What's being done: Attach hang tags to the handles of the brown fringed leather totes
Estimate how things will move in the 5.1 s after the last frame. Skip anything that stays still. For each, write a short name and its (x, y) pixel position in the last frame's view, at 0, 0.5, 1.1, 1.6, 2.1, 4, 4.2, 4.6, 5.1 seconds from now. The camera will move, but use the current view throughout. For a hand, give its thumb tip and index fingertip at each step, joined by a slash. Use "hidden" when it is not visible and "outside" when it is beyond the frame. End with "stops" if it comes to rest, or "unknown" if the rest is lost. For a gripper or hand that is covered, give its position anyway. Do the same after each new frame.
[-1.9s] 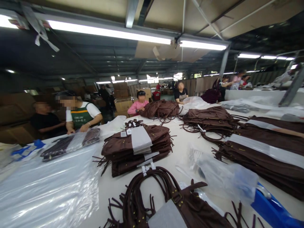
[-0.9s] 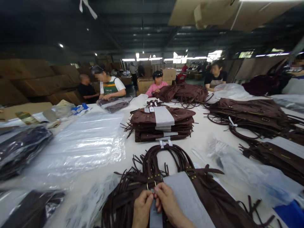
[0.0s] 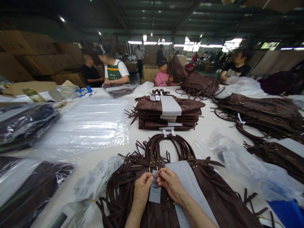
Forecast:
white barcode tag in clear sleeve: hidden hidden hidden hidden hidden (219, 174) (218, 174) (236, 178) (215, 207)
right hand: (161, 171)/(160, 174) (162, 171)/(160, 173) (160, 173)/(159, 174) (157, 174)/(157, 177) (155, 176)/(157, 179) (225, 179)/(226, 177) (226, 180)/(227, 180) (242, 177)/(241, 177) (217, 209)/(214, 203)

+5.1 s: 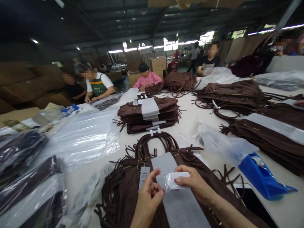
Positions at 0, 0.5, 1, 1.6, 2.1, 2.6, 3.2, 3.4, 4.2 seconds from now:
grey hang tag: (144, 179) (144, 179) (144, 179) (142, 181) (143, 181) (143, 187) stops
white barcode tag in clear sleeve: (176, 181) (178, 185) (167, 186) hidden hidden (163, 173) stops
left hand: (162, 190)/(158, 172) (146, 193)/(147, 198) (144, 194)/(147, 198) (133, 171)/(136, 166) (140, 160)/(137, 163) (135, 167)/(141, 163) (138, 163)/(138, 166) (137, 166)/(138, 166) (138, 162)/(137, 167)
right hand: (176, 181)/(177, 178) (176, 185)/(175, 183) (165, 194)/(156, 178) (145, 169)/(146, 175) (143, 165)/(145, 170) (141, 164)/(145, 167) stops

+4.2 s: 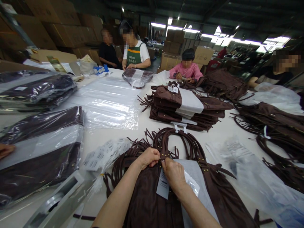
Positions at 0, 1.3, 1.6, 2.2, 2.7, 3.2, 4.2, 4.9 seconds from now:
white barcode tag in clear sleeve: (191, 184) (192, 185) (191, 185) (192, 186) (191, 186) (188, 185) (185, 186) (163, 185)
left hand: (163, 155)/(160, 160) (161, 158)/(161, 161) (160, 160)/(163, 161) (160, 160)/(164, 161) (160, 160)/(165, 161) (159, 160)/(163, 162) (155, 157)/(155, 156) (150, 155)/(150, 155)
right hand: (164, 161)/(165, 165) (164, 165)/(166, 167) (166, 165)/(164, 167) (165, 163)/(166, 165) (165, 163)/(166, 164) (164, 162)/(164, 166) (163, 168)/(160, 162) (158, 160)/(155, 158)

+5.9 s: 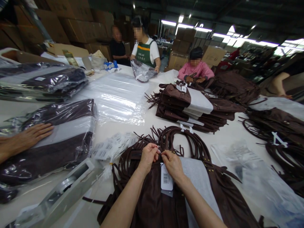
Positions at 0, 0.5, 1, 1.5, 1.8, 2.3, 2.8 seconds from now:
white barcode tag in clear sleeve: (167, 177) (167, 177) (166, 179) (174, 178) (172, 176) (168, 177) (167, 172)
left hand: (158, 148)/(158, 148) (161, 155)/(159, 150) (161, 153)/(159, 149) (160, 154)/(159, 150) (161, 163)/(159, 157) (165, 171)/(162, 170) (168, 187)/(166, 186)
right hand: (164, 155)/(161, 156) (164, 155)/(161, 156) (163, 157)/(160, 158) (165, 157)/(166, 158) (167, 163)/(168, 159) (169, 170)/(171, 169) (167, 165)/(171, 165)

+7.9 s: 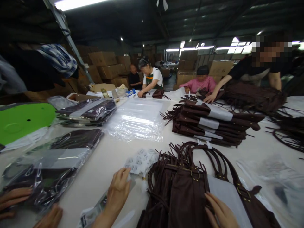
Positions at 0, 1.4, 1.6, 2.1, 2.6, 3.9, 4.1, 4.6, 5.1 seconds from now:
grey hang tag: hidden (164, 149) (166, 149) (187, 153) (193, 212) (215, 199) (215, 199) (212, 197) (214, 209)
left hand: (128, 183)/(131, 171) (144, 156)/(146, 156) (144, 159)/(145, 161) (144, 174)/(150, 151) (179, 188)/(183, 197) (195, 168)/(193, 170) (195, 173)/(196, 172) (195, 173)/(195, 172) (189, 171)/(192, 175)
right hand: (200, 204)/(198, 187) (168, 148)/(167, 149) (173, 149)/(171, 149) (188, 152)/(189, 152) (198, 199)/(198, 206) (217, 189)/(214, 194) (217, 191)/(214, 196) (211, 187)/(208, 190) (209, 186)/(206, 183)

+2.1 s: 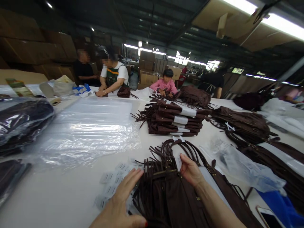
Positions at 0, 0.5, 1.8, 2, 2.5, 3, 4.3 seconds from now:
grey hang tag: (179, 156) (205, 224) (205, 190) (204, 190) (202, 189) (206, 200) (203, 193)
left hand: (143, 213)/(142, 172) (186, 205)/(189, 211) (180, 167)/(179, 169) (183, 172)/(183, 171) (184, 172)/(184, 172) (178, 174)/(181, 176) (196, 181)/(194, 181)
right hand: (179, 156)/(179, 156) (205, 205)/(205, 212) (203, 180)/(202, 186) (203, 181)/(202, 187) (199, 179)/(197, 184) (197, 180)/(194, 178) (199, 179)/(198, 181)

